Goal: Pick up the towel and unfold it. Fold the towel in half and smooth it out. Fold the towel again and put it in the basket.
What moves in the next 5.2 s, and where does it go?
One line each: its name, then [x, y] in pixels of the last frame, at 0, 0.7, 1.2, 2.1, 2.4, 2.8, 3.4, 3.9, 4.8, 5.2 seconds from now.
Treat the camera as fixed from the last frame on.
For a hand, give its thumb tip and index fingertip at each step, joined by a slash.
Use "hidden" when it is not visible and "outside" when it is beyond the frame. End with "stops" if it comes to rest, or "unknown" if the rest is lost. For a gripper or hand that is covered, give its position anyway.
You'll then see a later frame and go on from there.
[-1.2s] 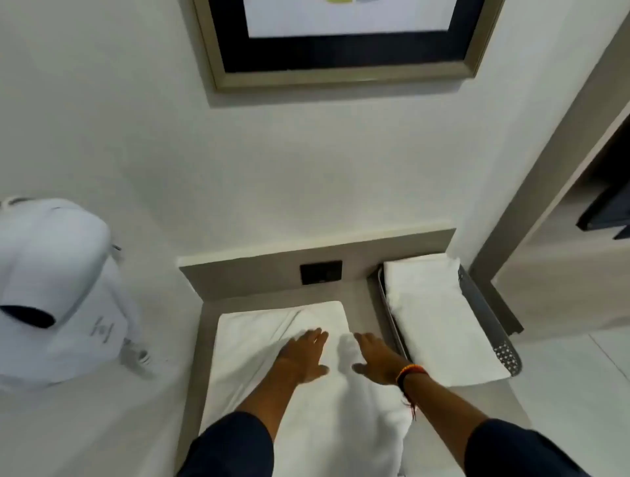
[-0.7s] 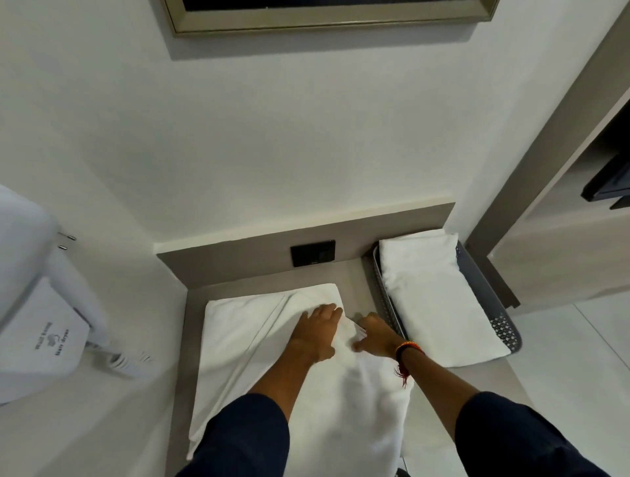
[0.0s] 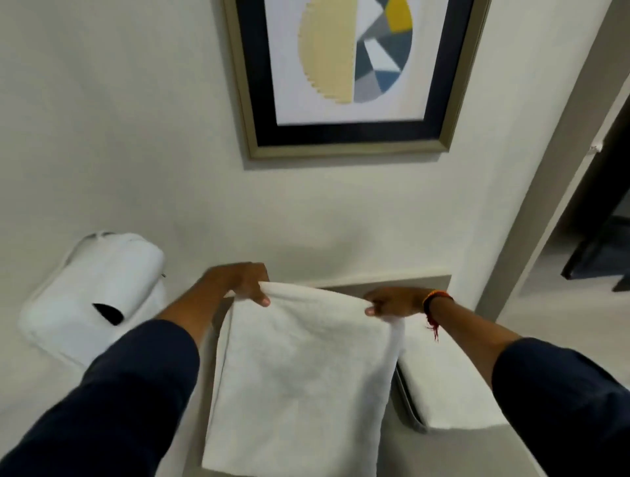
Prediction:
white bath towel: [303, 379] [284, 208] [291, 245] [325, 450] outside [322, 425] [314, 392] [314, 392] [332, 440] [332, 437]
left hand: [264, 308]/[256, 300] [149, 72]/[118, 54] [186, 115]/[177, 96] unknown
right hand: [368, 311]/[373, 313] [379, 18]/[369, 12] [370, 68]/[367, 65] [405, 408]/[392, 411] [396, 408]/[395, 405] [365, 339]/[363, 330] [336, 405]/[337, 374] [376, 457]/[352, 415] [364, 406]/[369, 402] [346, 419]/[346, 392]

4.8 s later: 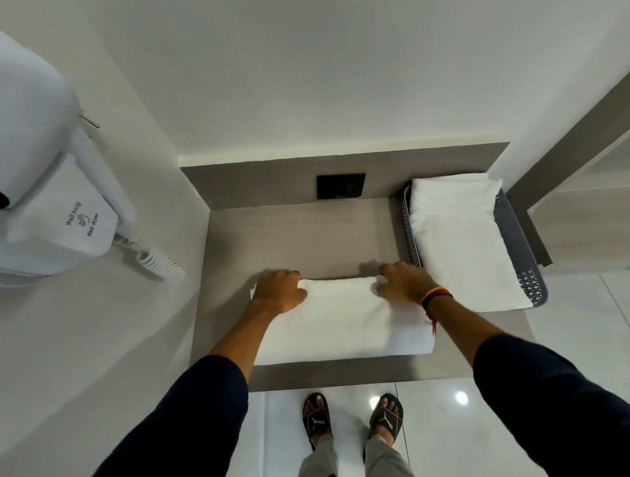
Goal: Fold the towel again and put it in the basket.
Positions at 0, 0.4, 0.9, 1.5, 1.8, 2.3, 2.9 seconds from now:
white bath towel: [343, 320] [343, 318] [338, 312] [363, 329] [388, 301] [495, 245] [490, 255]
left hand: [301, 291]/[295, 284] [336, 307]/[332, 285] [338, 304]/[323, 277] [362, 327]/[331, 286] [384, 299]/[349, 259] [500, 238]/[460, 199] [487, 238]/[466, 209]
right hand: [379, 291]/[383, 285] [360, 303]/[360, 277] [345, 297]/[341, 268] [366, 331]/[374, 282] [389, 298]/[397, 252] [502, 235]/[510, 197] [492, 231]/[495, 204]

